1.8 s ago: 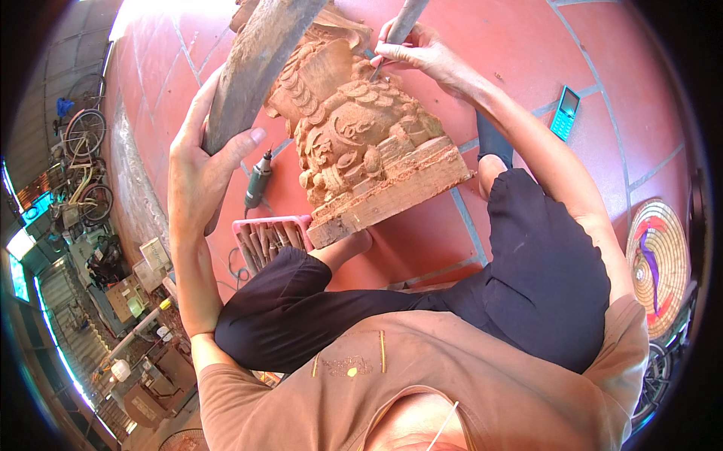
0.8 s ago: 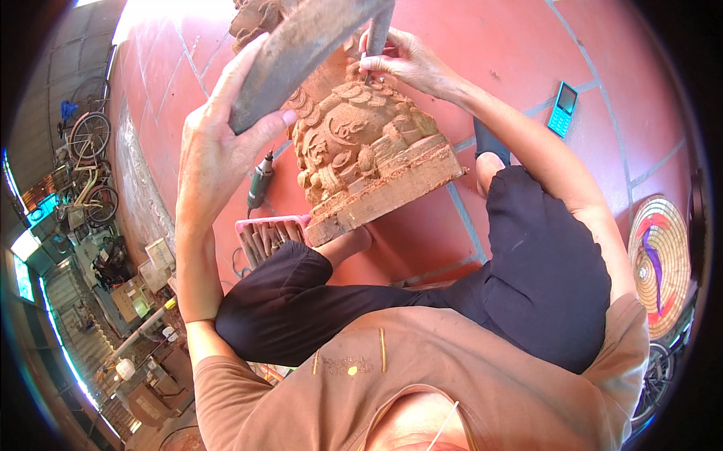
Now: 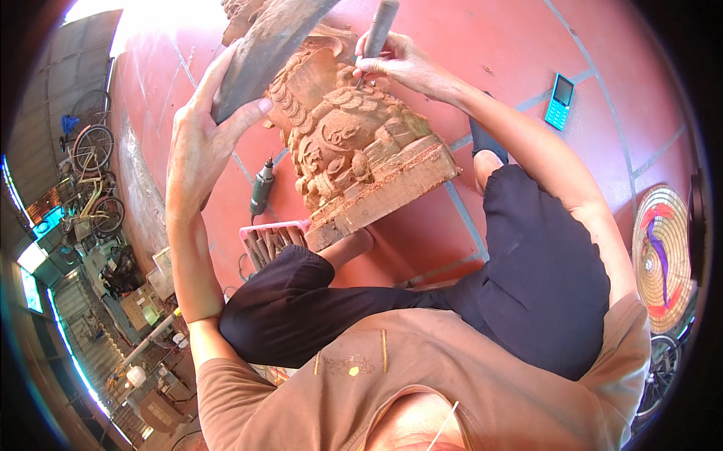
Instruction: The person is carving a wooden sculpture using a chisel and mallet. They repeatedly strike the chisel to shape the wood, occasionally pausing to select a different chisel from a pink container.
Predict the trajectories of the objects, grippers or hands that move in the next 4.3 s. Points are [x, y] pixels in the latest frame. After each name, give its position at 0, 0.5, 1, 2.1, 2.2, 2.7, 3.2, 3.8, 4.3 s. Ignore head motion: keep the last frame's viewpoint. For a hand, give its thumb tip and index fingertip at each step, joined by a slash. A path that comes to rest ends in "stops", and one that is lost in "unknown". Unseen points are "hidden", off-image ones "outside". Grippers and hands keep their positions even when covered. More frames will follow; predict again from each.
long wooden mallet: [258, 59] [247, 80] [252, 138] [277, 141] [276, 142] [282, 142] stops
gray-handled chisel: [376, 39] [395, 36] [426, 48] [401, 45] [391, 41] [397, 36] [379, 37] [428, 24] [398, 36]
left hand: [267, 102]/[236, 49] [249, 140]/[221, 98] [252, 189]/[233, 151] [280, 186]/[263, 159] [280, 185]/[264, 157] [291, 188]/[273, 158] stops
right hand: [358, 63]/[356, 57] [377, 44]/[377, 43] [405, 53]/[405, 51] [379, 59]/[385, 50] [382, 50]/[388, 43] [381, 46]/[388, 40] [363, 48]/[370, 43] [404, 33]/[412, 29] [380, 51]/[388, 44]

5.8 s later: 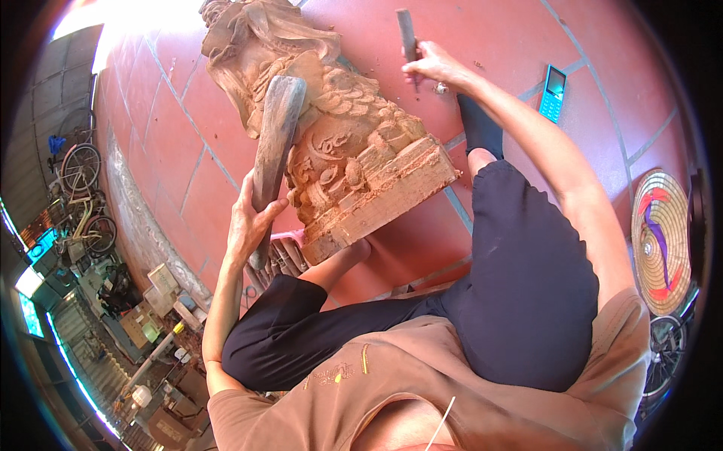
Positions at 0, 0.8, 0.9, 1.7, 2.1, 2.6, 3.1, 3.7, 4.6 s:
gray-handled chisel: [410, 47] [406, 67] [411, 70] [393, 58] [414, 44] [412, 55] stops
right hand: [397, 63]/[398, 56] [389, 73]/[395, 72] [393, 76]/[399, 74] [386, 78]/[383, 62] [411, 63]/[416, 52] [398, 111]/[387, 98] [398, 127]/[396, 120] [404, 105]/[394, 85] [387, 102]/[389, 102]

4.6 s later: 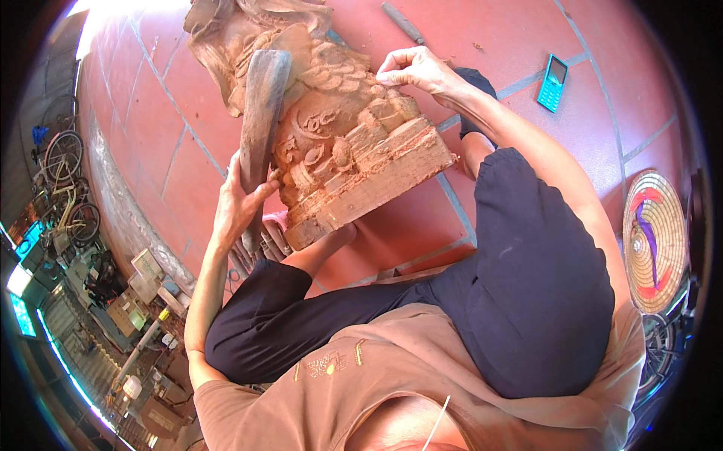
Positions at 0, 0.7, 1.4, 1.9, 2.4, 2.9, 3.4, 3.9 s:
right hand: [380, 79]/[382, 78] [391, 71]/[392, 74] [387, 81]/[384, 76] [384, 88]/[384, 84] [404, 97]/[407, 93] [413, 64]/[411, 68] [402, 75]/[410, 82] [408, 82]/[410, 84]

